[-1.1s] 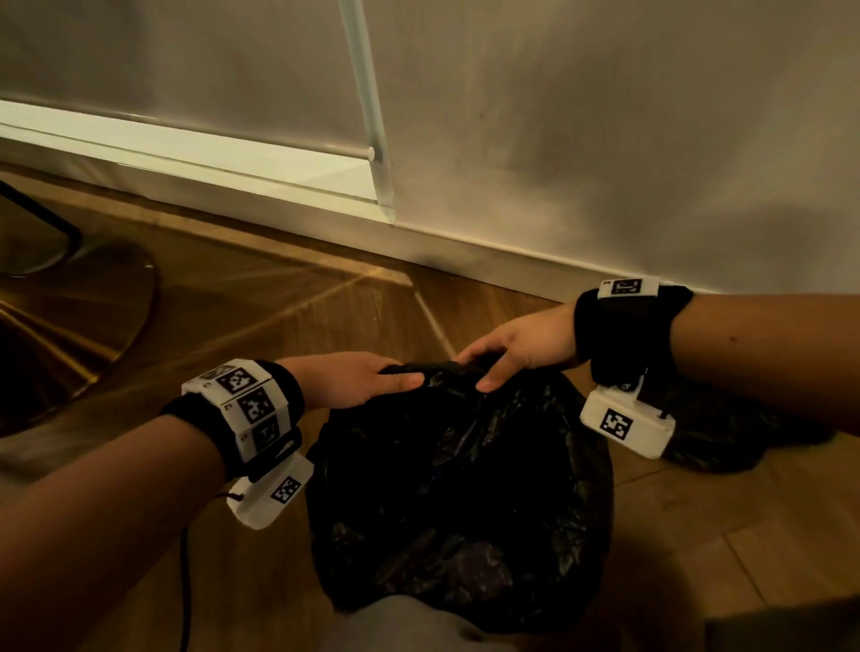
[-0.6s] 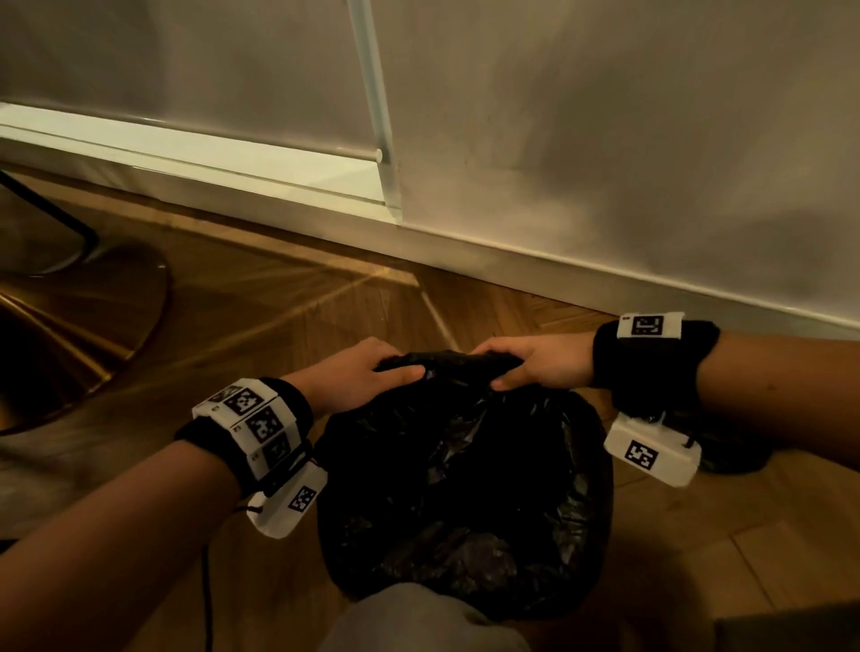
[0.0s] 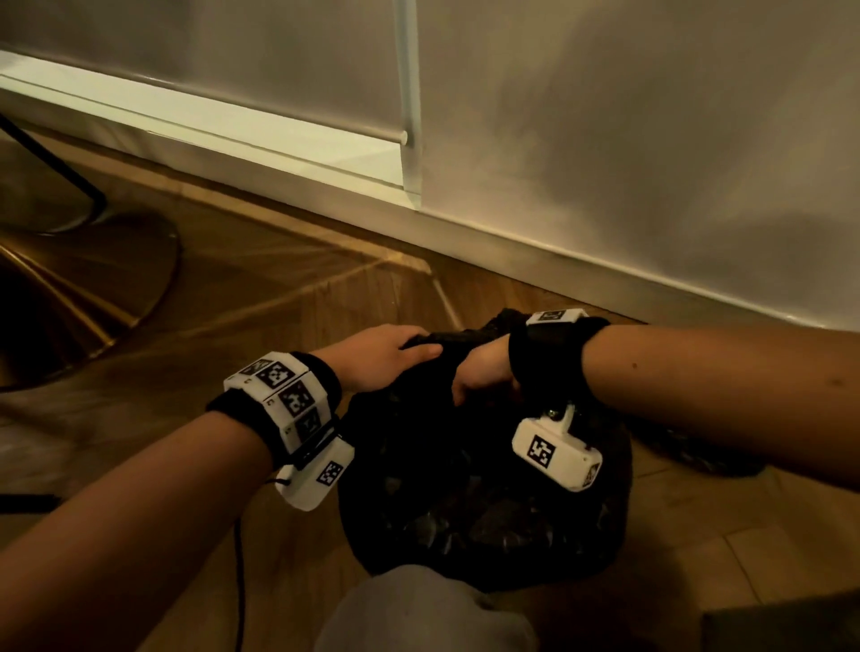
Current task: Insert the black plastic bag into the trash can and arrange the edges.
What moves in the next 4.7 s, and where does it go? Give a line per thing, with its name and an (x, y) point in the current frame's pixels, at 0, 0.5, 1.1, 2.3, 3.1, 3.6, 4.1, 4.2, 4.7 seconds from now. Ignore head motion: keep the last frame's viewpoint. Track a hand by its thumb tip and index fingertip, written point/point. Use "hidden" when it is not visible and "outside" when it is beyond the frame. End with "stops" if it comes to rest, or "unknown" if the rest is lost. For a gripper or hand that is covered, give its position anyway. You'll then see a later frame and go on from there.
trash can lined with black plastic bag: (484, 454) (479, 457) (479, 442) (471, 455) (481, 452) (480, 415) (467, 380) (466, 376) (459, 357)
left hand: (441, 346)/(435, 360) (431, 344)/(426, 360) (407, 364)/(374, 342) (450, 329)/(455, 342) (469, 316)/(467, 348) (444, 306)/(435, 318) (429, 280)/(418, 289) (416, 282)/(401, 285) (391, 319)/(383, 329)
right hand: (461, 402)/(458, 407) (467, 321)/(458, 350) (547, 345)/(541, 365) (477, 340)/(477, 356) (499, 338)/(485, 346) (521, 300)/(513, 291) (537, 310)/(524, 308) (538, 307)/(524, 308) (527, 300)/(530, 275)

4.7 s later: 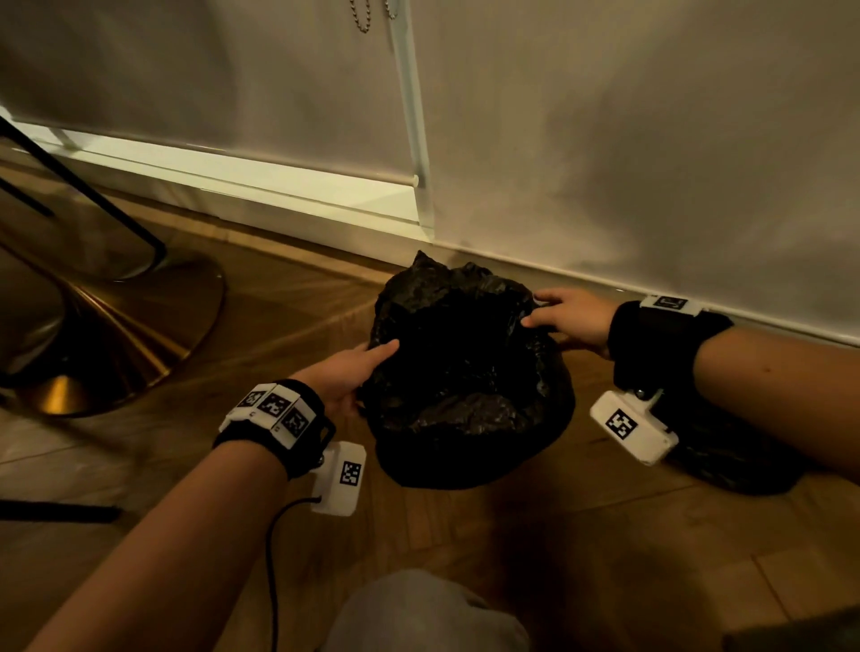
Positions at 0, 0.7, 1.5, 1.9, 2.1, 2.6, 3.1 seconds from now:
trash can lined with black plastic bag: (465, 375) (455, 367) (434, 353) (333, 289) (316, 286) (311, 298) (310, 297)
left hand: (401, 342)/(397, 352) (375, 335)/(369, 333) (352, 339)/(348, 351) (264, 270)/(259, 278) (249, 271)/(250, 270) (241, 284)/(243, 279) (235, 277)/(242, 274)
right hand: (524, 321)/(529, 298) (530, 337)/(531, 326) (502, 328)/(509, 317) (398, 271)/(402, 264) (370, 275)/(379, 268) (356, 284)/(370, 282) (353, 280)/(368, 285)

